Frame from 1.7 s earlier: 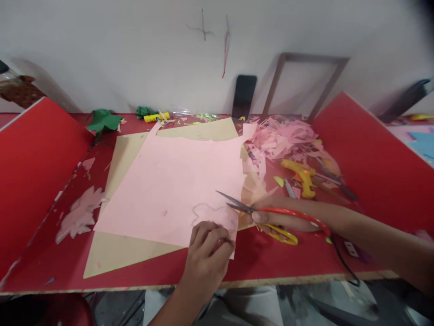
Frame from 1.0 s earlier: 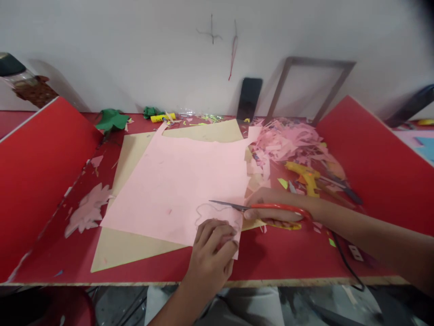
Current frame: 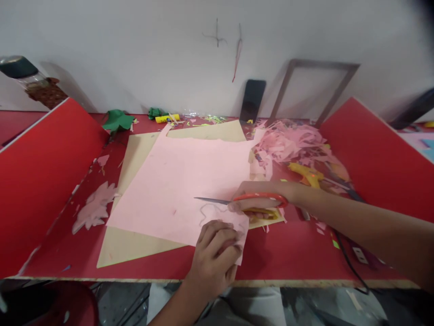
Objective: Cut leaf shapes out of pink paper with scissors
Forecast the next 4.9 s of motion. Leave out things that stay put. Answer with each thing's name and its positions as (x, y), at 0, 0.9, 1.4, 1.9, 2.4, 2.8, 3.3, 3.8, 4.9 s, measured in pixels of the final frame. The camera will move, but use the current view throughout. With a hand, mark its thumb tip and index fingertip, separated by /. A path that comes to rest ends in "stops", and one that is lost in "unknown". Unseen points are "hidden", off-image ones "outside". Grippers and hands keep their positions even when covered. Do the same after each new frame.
scissors with red and yellow handles: (243, 202) hidden hidden hidden (252, 274) (240, 259) (238, 255) (239, 256) (236, 240)
large pink paper sheet: (188, 188) (197, 184) (199, 182) (199, 182) (201, 180) (205, 183) (200, 183) stops
left hand: (231, 249)/(242, 257) (244, 227)/(258, 227) (218, 236)/(219, 206) (211, 231)/(218, 212) (196, 221)/(202, 225) (216, 219)/(217, 232) (217, 218)/(215, 232) (217, 217)/(215, 232) (210, 220)/(216, 226)

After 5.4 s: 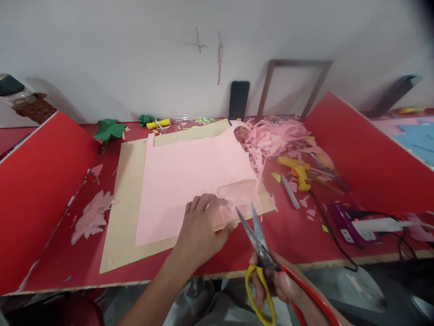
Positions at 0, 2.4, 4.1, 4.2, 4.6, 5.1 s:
scissors with red and yellow handles: (267, 260) (298, 223) (221, 164) stops
pink paper piece with drawn leaf outline: (239, 199) (240, 198) (194, 185) stops
left hand: (224, 220)/(226, 207) (237, 208)/(239, 204) (173, 198)/(177, 190) (140, 190)/(137, 175) unknown
right hand: (282, 271)/(251, 264) (283, 224)/(279, 209) (226, 172)/(227, 165) stops

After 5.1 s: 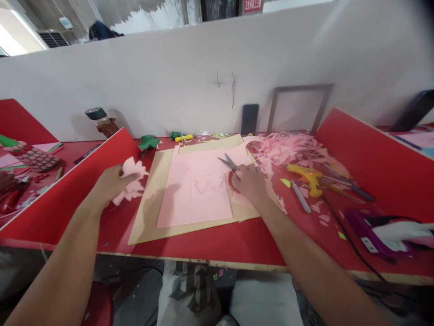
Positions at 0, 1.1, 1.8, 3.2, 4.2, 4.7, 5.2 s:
scissors with red and yellow handles: (233, 168) (233, 168) (233, 168) (233, 168) (233, 168) (233, 168) (246, 164)
pink paper piece with drawn leaf outline: (207, 186) (207, 186) (207, 186) (207, 186) (207, 186) (210, 183) (211, 166)
pink paper leaf cutouts: hidden (189, 203) (193, 202) (165, 185) (170, 188) (165, 189) (165, 189)
right hand: (237, 175)/(239, 170) (237, 175)/(239, 169) (236, 175)/(238, 169) (236, 175)/(238, 169) (236, 175)/(238, 169) (236, 174)/(238, 164) (240, 168)/(241, 155)

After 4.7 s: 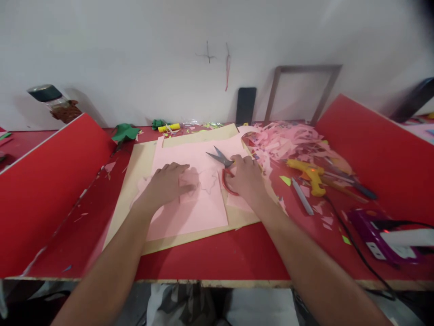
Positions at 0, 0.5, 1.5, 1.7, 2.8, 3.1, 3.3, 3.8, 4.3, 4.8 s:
scissors with red and yellow handles: (227, 165) (243, 161) (259, 171) (254, 175) (245, 180) (244, 181) (236, 184) (234, 191) (281, 238) (299, 273)
pink paper piece with drawn leaf outline: (200, 183) (201, 167) (221, 180) (214, 176) (207, 173) (205, 174) (203, 175) (199, 173) (220, 235) (212, 281)
left hand: (191, 184)/(189, 167) (195, 166)/(187, 161) (221, 185)/(217, 181) (215, 178)/(209, 186) (210, 178)/(208, 177) (208, 176)/(205, 186) (205, 176)/(205, 185) (203, 178)/(201, 183) (211, 238)/(208, 237) (221, 261)/(215, 286)
right hand: (230, 172)/(232, 160) (235, 167)/(237, 150) (242, 176)/(248, 162) (240, 177)/(244, 166) (237, 184)/(234, 177) (237, 183)/(232, 181) (235, 183)/(227, 185) (231, 194)/(225, 191) (253, 243)/(261, 221) (270, 277)/(267, 247)

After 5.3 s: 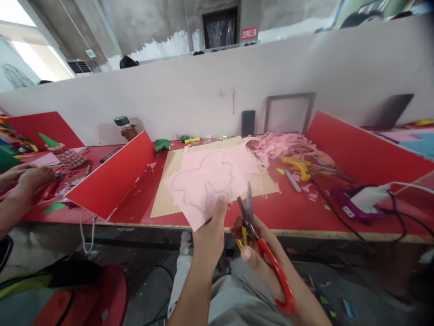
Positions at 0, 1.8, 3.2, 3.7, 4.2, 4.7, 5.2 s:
scissors with red and yellow handles: (251, 231) (251, 235) (261, 236) (260, 251) (263, 255) (266, 256) (270, 261)
pink paper piece with drawn leaf outline: (207, 185) (209, 198) (224, 190) (226, 221) (228, 232) (230, 233) (234, 235)
left hand: (222, 200)/(221, 204) (237, 209)/(239, 217) (198, 204)/(195, 181) (227, 221)/(221, 217) (225, 214)/(218, 229) (233, 221)/(225, 224) (232, 219)/(227, 222)
right hand: (243, 249)/(236, 229) (242, 240)/(239, 247) (247, 238)/(246, 241) (243, 255)/(248, 259) (247, 253)/(253, 268) (240, 254)/(243, 262) (239, 257)/(239, 258)

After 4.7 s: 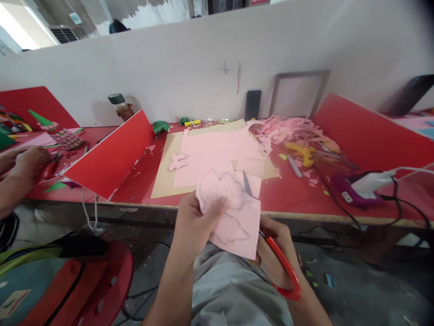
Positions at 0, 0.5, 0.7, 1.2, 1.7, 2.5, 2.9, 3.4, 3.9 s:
scissors with red and yellow handles: (263, 234) (267, 238) (264, 236) (264, 231) (272, 232) (262, 230) (256, 234) stops
pink paper piece with drawn leaf outline: (229, 211) (233, 213) (229, 214) (226, 213) (216, 219) (216, 223) (215, 215) (212, 220) (218, 235)
left hand: (233, 200)/(225, 204) (233, 198)/(226, 202) (230, 198)/(223, 204) (229, 201)/(223, 204) (220, 207)/(219, 210) (222, 201)/(215, 203) (220, 190)/(211, 199) (222, 194)/(208, 205) (231, 209)/(218, 217)
right hand: (238, 231)/(240, 238) (237, 233)/(237, 234) (237, 233)/(236, 234) (248, 231)/(244, 235) (260, 230)/(263, 243) (277, 255)/(245, 240) (250, 247)/(243, 239) (259, 239)/(250, 251) (254, 239)/(233, 228)

